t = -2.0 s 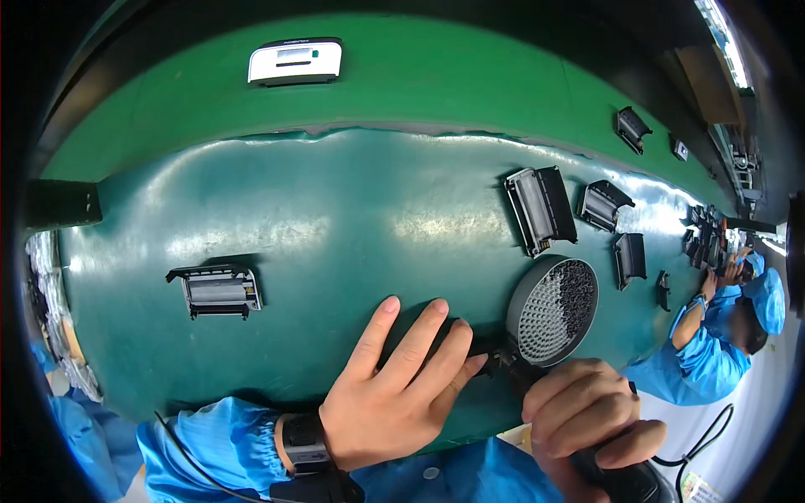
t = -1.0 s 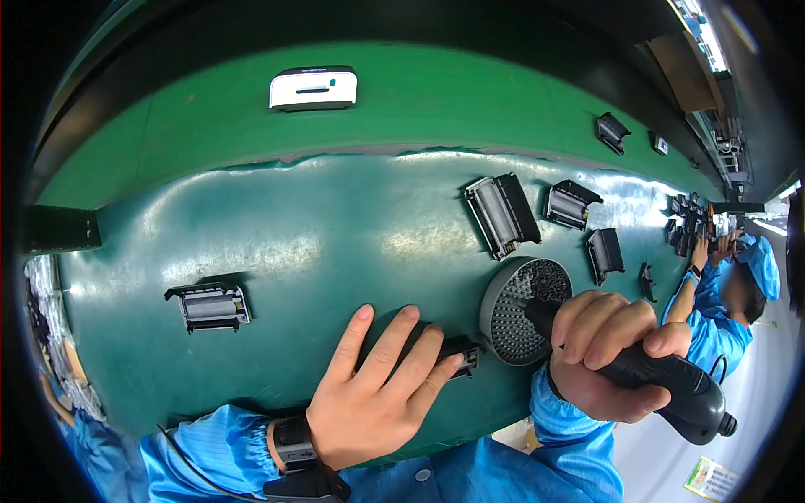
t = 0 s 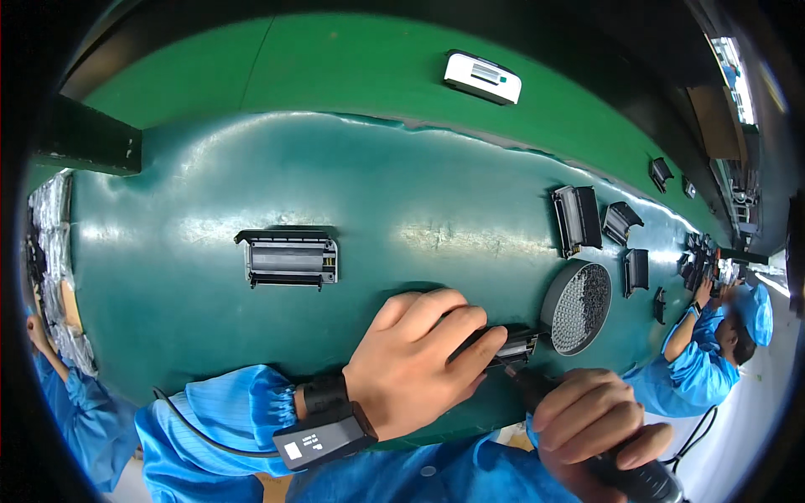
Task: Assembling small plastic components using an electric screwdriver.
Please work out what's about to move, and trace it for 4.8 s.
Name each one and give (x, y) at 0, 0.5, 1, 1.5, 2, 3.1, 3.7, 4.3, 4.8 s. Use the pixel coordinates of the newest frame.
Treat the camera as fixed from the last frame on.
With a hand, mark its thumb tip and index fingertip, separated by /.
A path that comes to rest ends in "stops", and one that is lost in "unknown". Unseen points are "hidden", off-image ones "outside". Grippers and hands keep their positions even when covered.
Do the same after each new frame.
black electric screwdriver: (594, 440) (583, 434) (583, 434) (591, 432) (590, 425) (670, 352) (677, 336) (598, 436) (584, 433)
left hand: (467, 377)/(500, 337) (466, 380)/(501, 338) (465, 382)/(501, 340) (466, 383)/(502, 339) (466, 381)/(501, 338) (452, 384)/(483, 341) (455, 383)/(483, 339) (465, 384)/(502, 338) (467, 384)/(503, 336)
right hand: outside/(645, 457) outside/(627, 449) outside/(631, 449) outside/(631, 448) (578, 497)/(612, 421) (691, 400)/(698, 339) (698, 374)/(697, 306) outside/(644, 443) outside/(622, 443)

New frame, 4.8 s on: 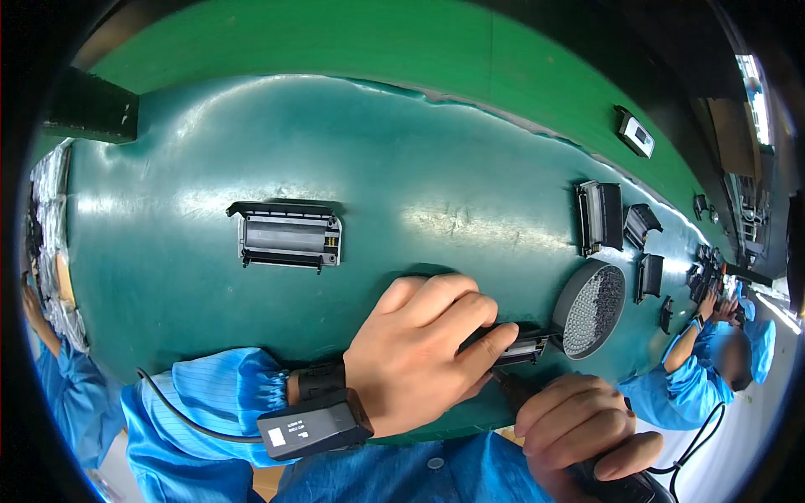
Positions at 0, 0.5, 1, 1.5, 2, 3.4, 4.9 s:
black electric screwdriver: (584, 453) (609, 455) (693, 353) (685, 346) (686, 342) (597, 437) (593, 437)
black plastic housing with silver face: (498, 345) (504, 348) (504, 341) (491, 369) (496, 369) (502, 374) (507, 371)
left hand: (467, 378)/(511, 334) (467, 380)/(512, 335) (474, 364)/(494, 325) (441, 353)/(476, 356) (468, 375)/(504, 342) (490, 385)/(481, 390) (496, 391)/(482, 376)
right hand: outside/(620, 471) outside/(614, 446) (724, 379)/(727, 344) (724, 365)/(727, 332) (726, 375)/(732, 319) (584, 494)/(600, 491) (609, 485)/(618, 470)

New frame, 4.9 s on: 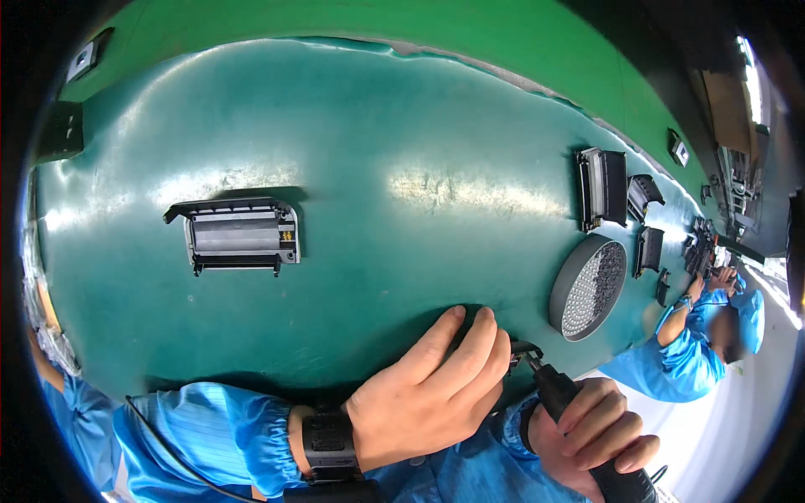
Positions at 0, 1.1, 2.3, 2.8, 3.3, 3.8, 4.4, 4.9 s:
black electric screwdriver: (594, 434) (600, 427) (674, 336) (672, 333) (666, 327) stops
black plastic housing with silver face: (501, 357) (496, 360) (483, 358) (490, 354) (476, 320) (474, 328) (488, 337) (476, 325)
left hand: (490, 379)/(475, 364) (487, 377)/(475, 370) (421, 351)/(468, 356) (432, 351)/(484, 335) (423, 320)/(464, 290) (405, 331)/(463, 303) (462, 339)/(461, 301) (422, 323)/(462, 300)
right hand: (608, 484)/(618, 470) (619, 460)/(612, 456) (726, 339)/(708, 339) (723, 338)/(703, 335) (710, 331)/(693, 322) stops

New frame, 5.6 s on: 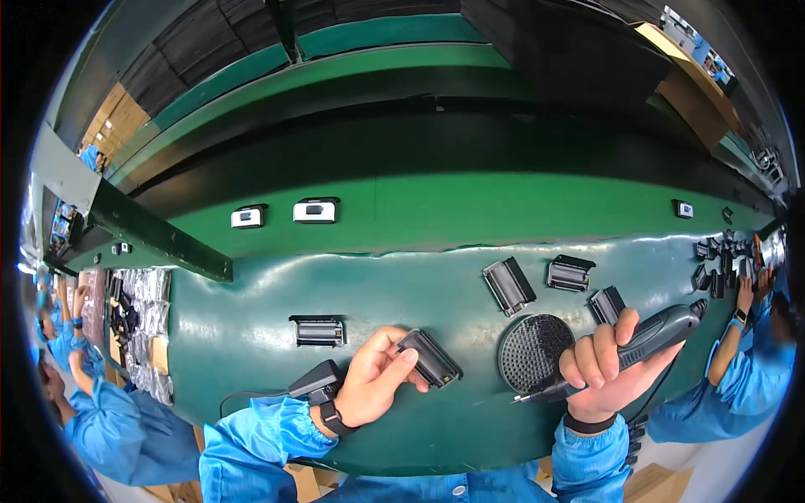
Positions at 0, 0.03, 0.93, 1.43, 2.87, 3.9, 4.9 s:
black electric screwdriver: (623, 353) (623, 353) (616, 352) (618, 352) (615, 353) (618, 352) (607, 364)
black plastic housing with silver face: (430, 357) (431, 358) (449, 364) (453, 364) (445, 357) (462, 394) (455, 397)
left hand: (411, 353)/(419, 346) (410, 351)/(418, 344) (429, 375)/(422, 364) (433, 378)/(423, 367) (424, 368)/(404, 367) (440, 418)/(400, 406) (446, 419)/(461, 370)
right hand: (683, 334)/(628, 338) (682, 334)/(627, 338) (683, 328)/(629, 330) (684, 328)/(630, 329) (682, 329)/(628, 329) (685, 327)/(628, 331) (673, 358)/(614, 337)

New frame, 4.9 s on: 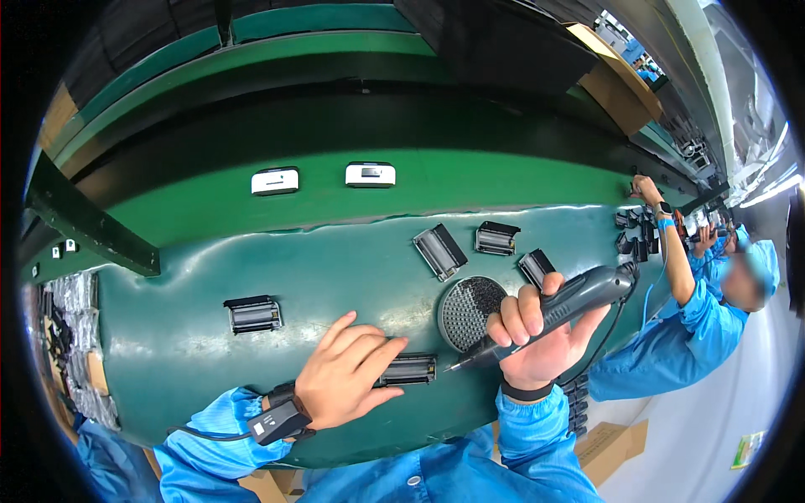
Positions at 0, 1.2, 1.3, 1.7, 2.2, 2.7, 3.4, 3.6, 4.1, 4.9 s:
black electric screwdriver: (547, 314) (561, 419) (518, 430) (476, 435) (466, 437) (470, 438) (486, 432) (487, 433) (489, 433) (482, 432)
black plastic housing with silver face: (402, 370) (398, 354) stops
left hand: (398, 394)/(404, 341) (458, 432)/(474, 403) (433, 404)/(467, 391) (444, 396)/(475, 383) (454, 385)/(490, 391) (459, 394)/(493, 399) (464, 391)/(493, 383) (467, 391)/(494, 385) (478, 396)/(494, 394) (476, 399)/(492, 390)
right hand: (610, 303)/(552, 287) (573, 436)/(550, 410) (532, 465)/(528, 424) (460, 471)/(495, 444) (419, 435)/(444, 460) (437, 436)/(458, 463) (437, 458)/(487, 454) (439, 459)/(488, 455) (447, 463)/(486, 463) (438, 454)/(466, 470)

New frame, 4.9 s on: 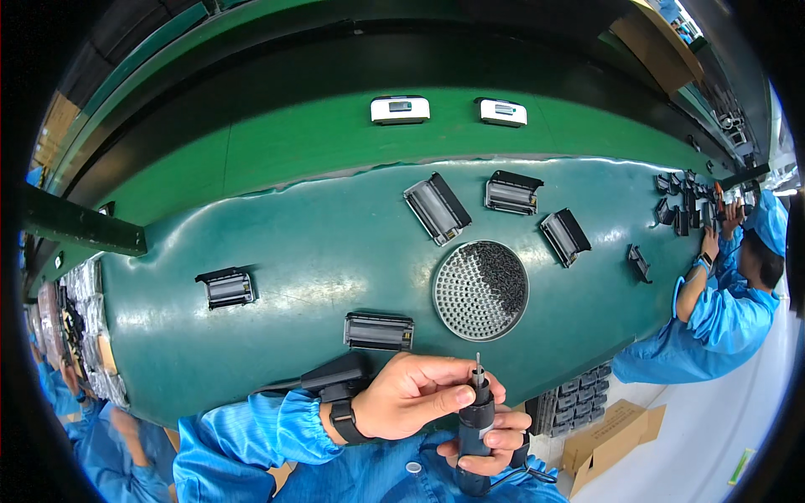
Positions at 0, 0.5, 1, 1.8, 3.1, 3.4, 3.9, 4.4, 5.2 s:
black electric screwdriver: (475, 430) (487, 432) (500, 412) (499, 421) (539, 381) (546, 384) (542, 382) stops
left hand: (471, 395)/(493, 383) (466, 397)/(491, 392) (468, 389)/(494, 384) (465, 388)/(493, 376) (494, 358)/(505, 338) (506, 370)/(516, 351) (501, 370)/(511, 348) (503, 376)/(516, 352) (503, 380)/(518, 359)
right hand: (427, 445)/(453, 468) (453, 476)/(506, 455) (531, 462)/(526, 406) (471, 453)/(533, 410) (518, 397)/(544, 362) (535, 398)/(548, 364) (539, 394)/(547, 362) (553, 388)/(530, 371) (557, 373)/(529, 363)

